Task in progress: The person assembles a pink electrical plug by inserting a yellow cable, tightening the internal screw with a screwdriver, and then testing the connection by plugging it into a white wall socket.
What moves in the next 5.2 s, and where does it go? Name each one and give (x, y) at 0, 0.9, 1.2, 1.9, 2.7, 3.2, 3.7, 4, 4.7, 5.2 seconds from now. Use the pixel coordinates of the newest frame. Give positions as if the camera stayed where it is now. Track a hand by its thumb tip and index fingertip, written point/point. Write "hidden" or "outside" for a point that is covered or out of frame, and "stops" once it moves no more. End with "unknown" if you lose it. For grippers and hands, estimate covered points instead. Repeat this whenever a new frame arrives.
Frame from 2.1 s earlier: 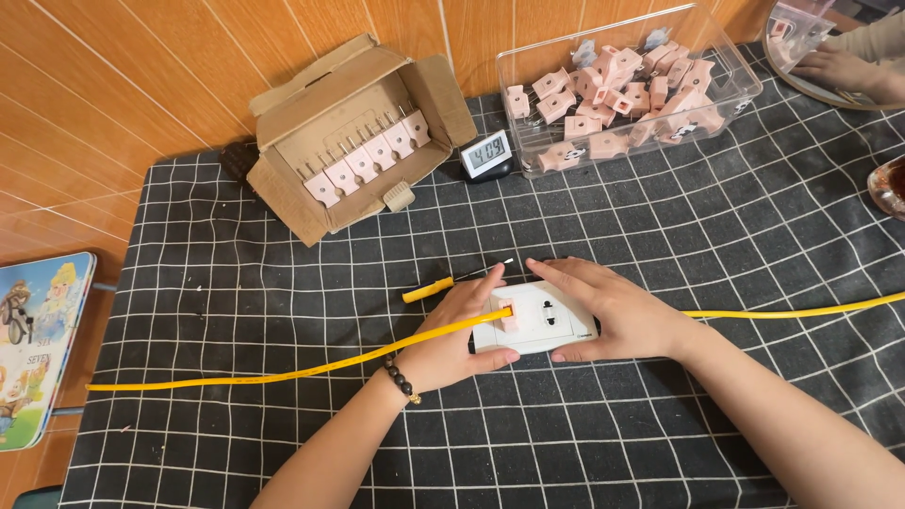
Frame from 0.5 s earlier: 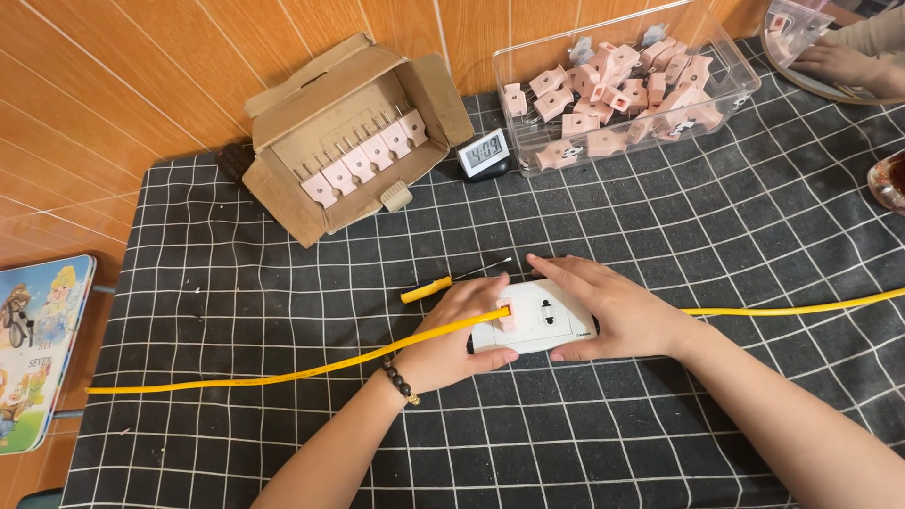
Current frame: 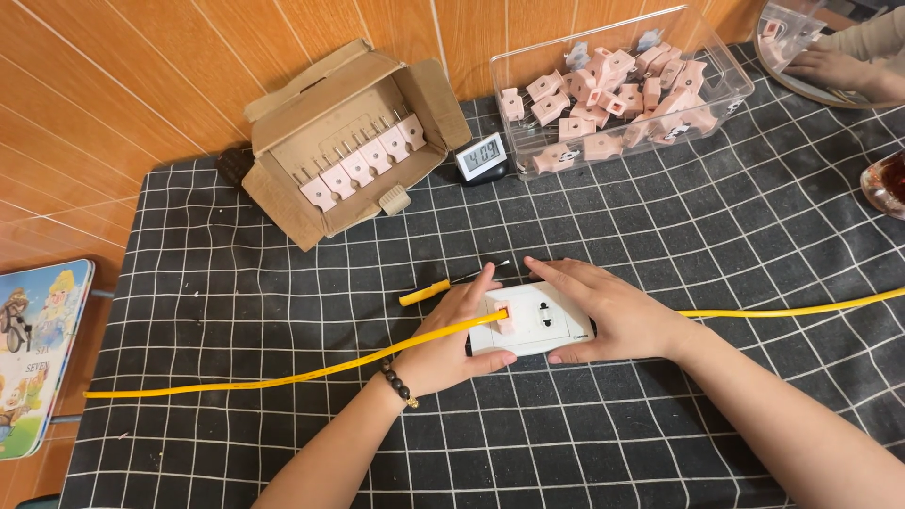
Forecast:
pink plug with yellow cable: (503, 317) (503, 317) (503, 317) (503, 317) (503, 317) (503, 317) (503, 317) (503, 317) (503, 317) (484, 298)
left hand: (509, 356)/(498, 270) (508, 358)/(508, 281) (508, 358)/(507, 280) (510, 360)/(506, 278) (508, 360)/(507, 281) (508, 360)/(506, 279) (508, 356)/(492, 267) (510, 357)/(500, 270) (509, 358)/(508, 282) (473, 300)/(485, 280)
right hand: (551, 365)/(531, 261) (552, 365)/(532, 261) (553, 366)/(531, 260) (553, 366)/(530, 262) (554, 367)/(531, 261) (553, 367)/(531, 261) (553, 366)/(532, 262) (553, 366)/(532, 261) (552, 365)/(533, 264) (546, 364)/(523, 282)

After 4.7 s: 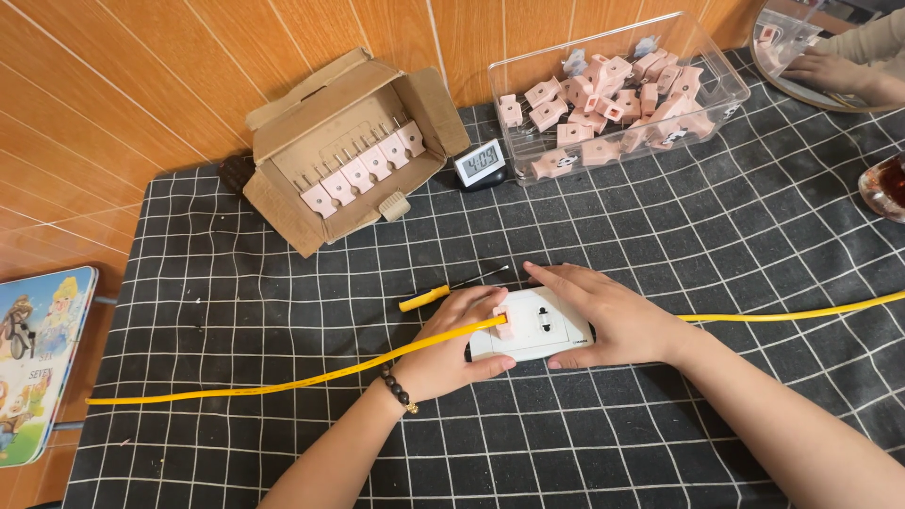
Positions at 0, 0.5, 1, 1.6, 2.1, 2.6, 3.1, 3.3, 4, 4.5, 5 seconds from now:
pink plug with yellow cable: (502, 322) (481, 303) (546, 312) stops
left hand: (507, 363)/(505, 286) (470, 305)/(482, 285) (553, 325)/(549, 297) (513, 359)/(509, 285) stops
right hand: (550, 370)/(530, 269) (544, 369)/(521, 286) (544, 372)/(523, 289) (549, 378)/(530, 286) (549, 370)/(533, 286) (549, 370)/(533, 286) (548, 368)/(531, 284) (547, 368)/(530, 281) stops

